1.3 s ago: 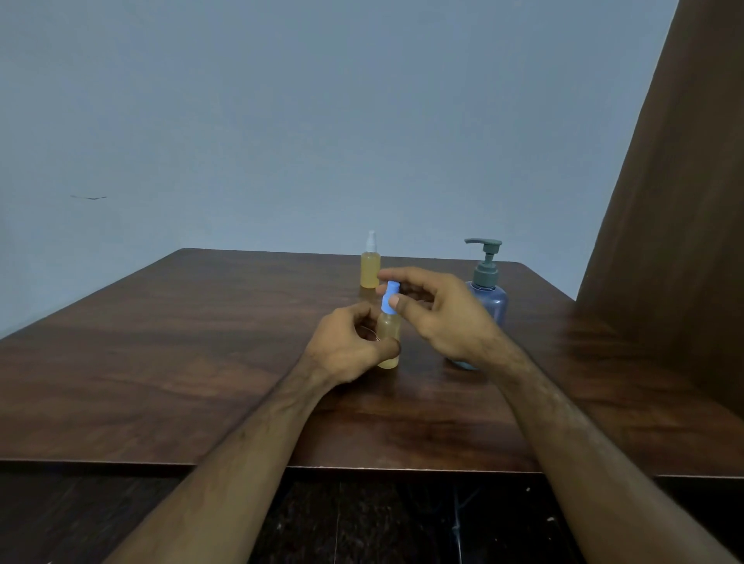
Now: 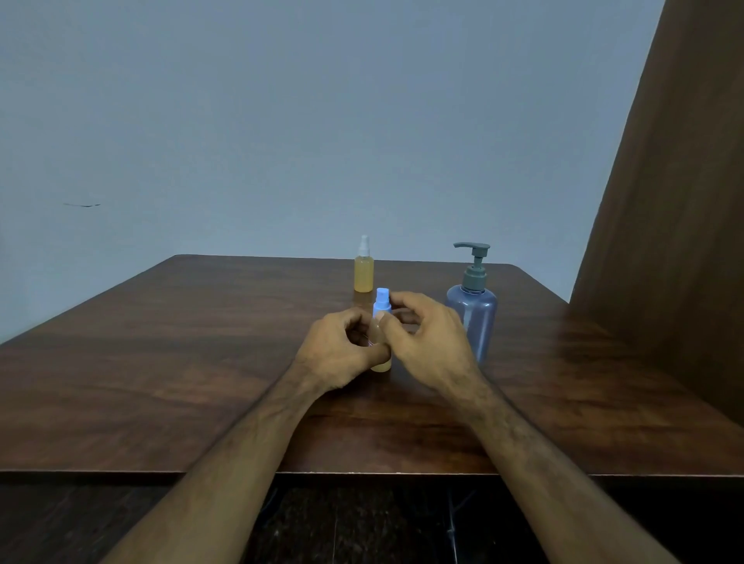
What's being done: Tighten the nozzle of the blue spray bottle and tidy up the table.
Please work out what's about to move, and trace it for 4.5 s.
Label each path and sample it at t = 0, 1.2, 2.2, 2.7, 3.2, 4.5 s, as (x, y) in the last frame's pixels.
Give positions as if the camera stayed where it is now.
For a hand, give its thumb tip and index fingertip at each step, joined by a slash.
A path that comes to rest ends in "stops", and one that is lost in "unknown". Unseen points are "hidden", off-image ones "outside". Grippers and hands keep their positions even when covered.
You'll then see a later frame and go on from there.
large blue pump dispenser bottle: (472, 308) (472, 308) (472, 308) (472, 308) (472, 308) (456, 305)
left hand: (389, 349)/(383, 334) (390, 351)/(385, 332) (393, 352)/(391, 332) (396, 350)/(391, 330) (393, 350)/(391, 339) (383, 337)/(371, 315)
right hand: (381, 311)/(384, 292) (378, 312)/(383, 295) (379, 308)/(383, 301) (375, 304)/(387, 309) (377, 304)/(388, 311) (431, 329)/(470, 303)

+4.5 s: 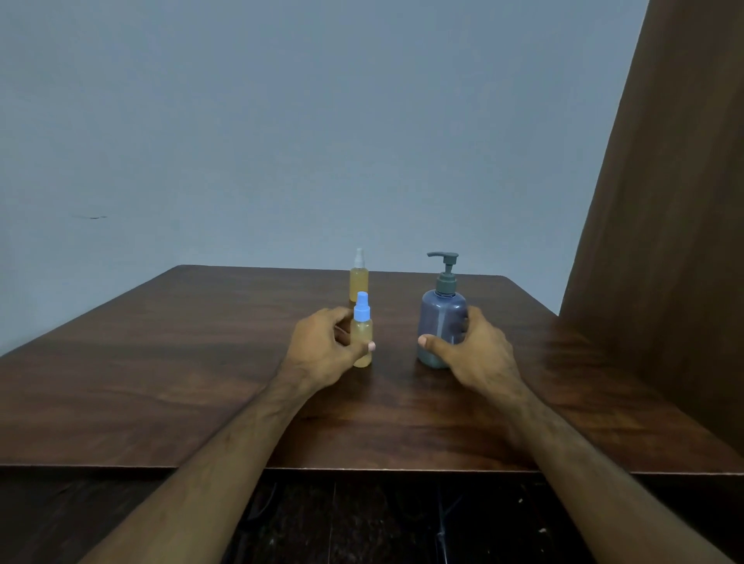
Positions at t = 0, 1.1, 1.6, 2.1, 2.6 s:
small spray bottle with blue nozzle: (362, 330) (329, 276) stops
large blue pump dispenser bottle: (443, 314) (405, 270) stops
left hand: (374, 344)/(364, 323) (328, 284)/(330, 277) (330, 282)/(331, 272) (329, 284)/(328, 270) (319, 293)/(305, 269)
right hand: (420, 336)/(457, 312) (391, 289)/(413, 273) (389, 286)/(410, 270) (388, 286)/(407, 271) (391, 295)/(416, 273)

